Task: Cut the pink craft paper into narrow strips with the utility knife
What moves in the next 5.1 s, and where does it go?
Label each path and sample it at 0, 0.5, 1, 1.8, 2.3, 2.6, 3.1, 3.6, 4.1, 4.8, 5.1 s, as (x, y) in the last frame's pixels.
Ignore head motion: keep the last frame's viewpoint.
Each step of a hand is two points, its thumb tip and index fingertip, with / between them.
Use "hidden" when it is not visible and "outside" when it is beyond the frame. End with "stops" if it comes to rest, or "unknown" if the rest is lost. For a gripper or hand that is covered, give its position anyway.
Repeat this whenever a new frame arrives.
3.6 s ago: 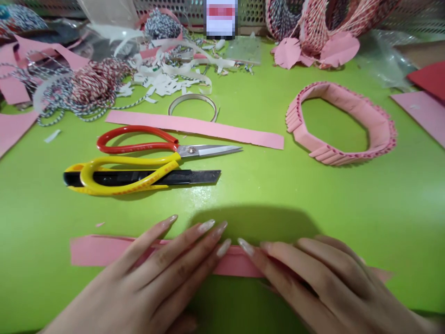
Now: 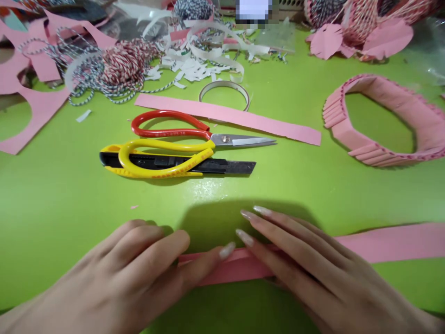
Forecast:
long folded pink paper strip: (299, 256) (301, 257) (325, 258) (342, 268) (311, 255) (315, 256) (302, 252) (307, 250) (306, 253) (297, 255) (289, 254)
right hand: (295, 267)/(244, 241) (271, 301)/(249, 249) (281, 279)/(248, 242) (267, 286)/(231, 251) (305, 265)/(263, 240) (309, 262)/(269, 238) (302, 281)/(268, 231) (305, 315)/(279, 236) (309, 281)/(277, 234) (276, 294)/(256, 238) (319, 279)/(285, 231)

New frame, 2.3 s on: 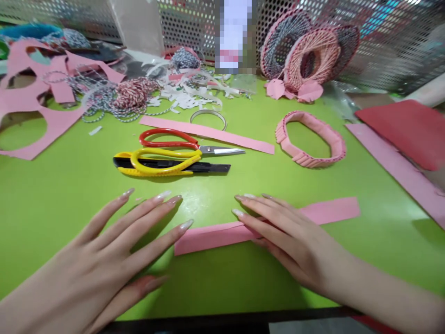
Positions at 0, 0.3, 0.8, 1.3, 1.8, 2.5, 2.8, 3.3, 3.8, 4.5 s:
long folded pink paper strip: (268, 224) (270, 224) (264, 226) (267, 225) (266, 225) (259, 225) (255, 227) (231, 231) (250, 226) (252, 224)
left hand: (152, 258)/(187, 231) (212, 256)/(240, 220) (205, 270)/(233, 218) (205, 275)/(239, 224) (201, 260)/(239, 223) (204, 259)/(234, 221) (206, 261)/(233, 220) (173, 247)/(204, 221) (255, 233)/(277, 203) (242, 243)/(280, 220)
right hand: (265, 231)/(238, 219) (267, 229)/(242, 218) (264, 245)/(242, 214) (267, 270)/(249, 217) (268, 244)/(247, 215) (246, 253)/(232, 217) (276, 243)/(252, 212) (266, 249)/(252, 212) (295, 220)/(286, 208) (331, 227)/(295, 217)

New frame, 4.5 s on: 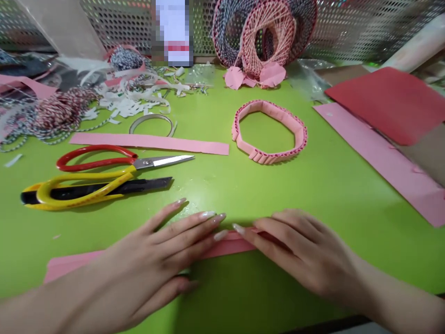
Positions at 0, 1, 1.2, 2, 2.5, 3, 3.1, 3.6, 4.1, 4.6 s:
long folded pink paper strip: (191, 249) (188, 252) (181, 252) (175, 255) (177, 254) (149, 259) (146, 259) (151, 256) stops
left hand: (189, 268)/(226, 238) (194, 277)/(224, 235) (188, 283)/(212, 232) (172, 282)/(195, 240) (176, 285)/(196, 235) (153, 298)/(190, 255) (198, 308)/(233, 251) (201, 299)/(236, 247) stops
right hand: (272, 244)/(244, 231) (279, 248)/(245, 226) (265, 263)/(241, 226) (219, 266)/(202, 230) (274, 252)/(255, 220) (262, 250)/(240, 249) (265, 256)/(243, 249) (281, 269)/(250, 245) (278, 268)/(251, 244) (273, 268)/(249, 240)

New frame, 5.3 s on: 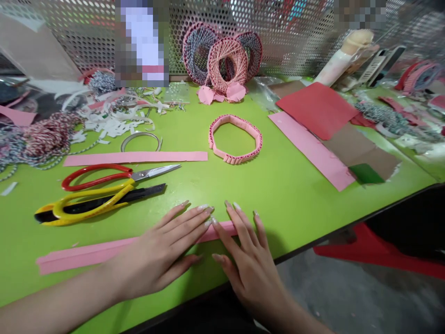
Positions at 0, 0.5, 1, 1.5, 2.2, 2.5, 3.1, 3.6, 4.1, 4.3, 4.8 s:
long folded pink paper strip: (154, 246) (154, 245) (151, 243) (156, 241) (142, 239) (135, 245) (29, 244) (15, 252) outside hidden (42, 293)
left hand: (193, 253)/(214, 226) (188, 251)/(211, 228) (192, 253)/(211, 229) (120, 272)/(137, 239) (118, 273)/(103, 282) (89, 281)/(69, 285) (117, 222)/(137, 242) (120, 216)/(115, 259) (105, 235)/(123, 222) unknown
right hand: (220, 250)/(211, 222) (247, 238)/(229, 218) (236, 239)/(223, 215) (244, 239)/(234, 217) (197, 230)/(209, 180) (155, 207)/(168, 191) (103, 198)/(123, 207) unknown

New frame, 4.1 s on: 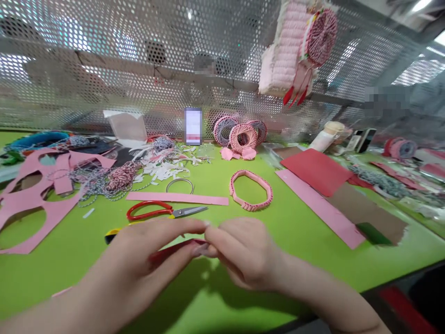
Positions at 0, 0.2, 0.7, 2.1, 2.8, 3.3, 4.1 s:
long folded pink paper strip: (160, 258) (160, 274) (179, 268) (237, 219) (321, 159) (227, 223) (220, 221)
left hand: (202, 243)/(210, 237) (185, 260)/(199, 257) (196, 257)/(199, 266) (210, 248)/(207, 261) (186, 213)/(190, 223) (197, 214)/(205, 223) (208, 242)/(205, 258)
right hand: (212, 244)/(204, 247) (204, 258)/(200, 251) (228, 241)/(219, 254) (245, 188)/(225, 197) (333, 130)/(308, 145) (252, 176)/(232, 181) (206, 211)/(196, 219)

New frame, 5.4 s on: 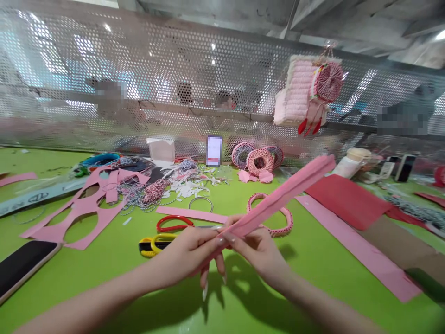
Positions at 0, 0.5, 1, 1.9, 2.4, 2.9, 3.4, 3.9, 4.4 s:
long folded pink paper strip: (240, 229) (231, 227) (230, 220) (233, 220) (247, 216) (230, 234) (256, 217) (324, 185) (215, 214)
left hand: (232, 239)/(229, 256) (226, 237)/(224, 254) (223, 233)/(214, 253) (222, 234)/(212, 257) (225, 235)/(223, 251) (217, 235)/(225, 230) (217, 242)/(220, 252) (202, 207)/(204, 192) (203, 222)/(198, 236)
right hand: (227, 234)/(220, 242) (270, 190)/(264, 190) (338, 161)/(329, 160) (336, 162)/(324, 156) (291, 201)/(253, 179) (232, 226)/(215, 239) (270, 201)/(249, 200) (322, 175)/(300, 178) (275, 196)/(284, 176)

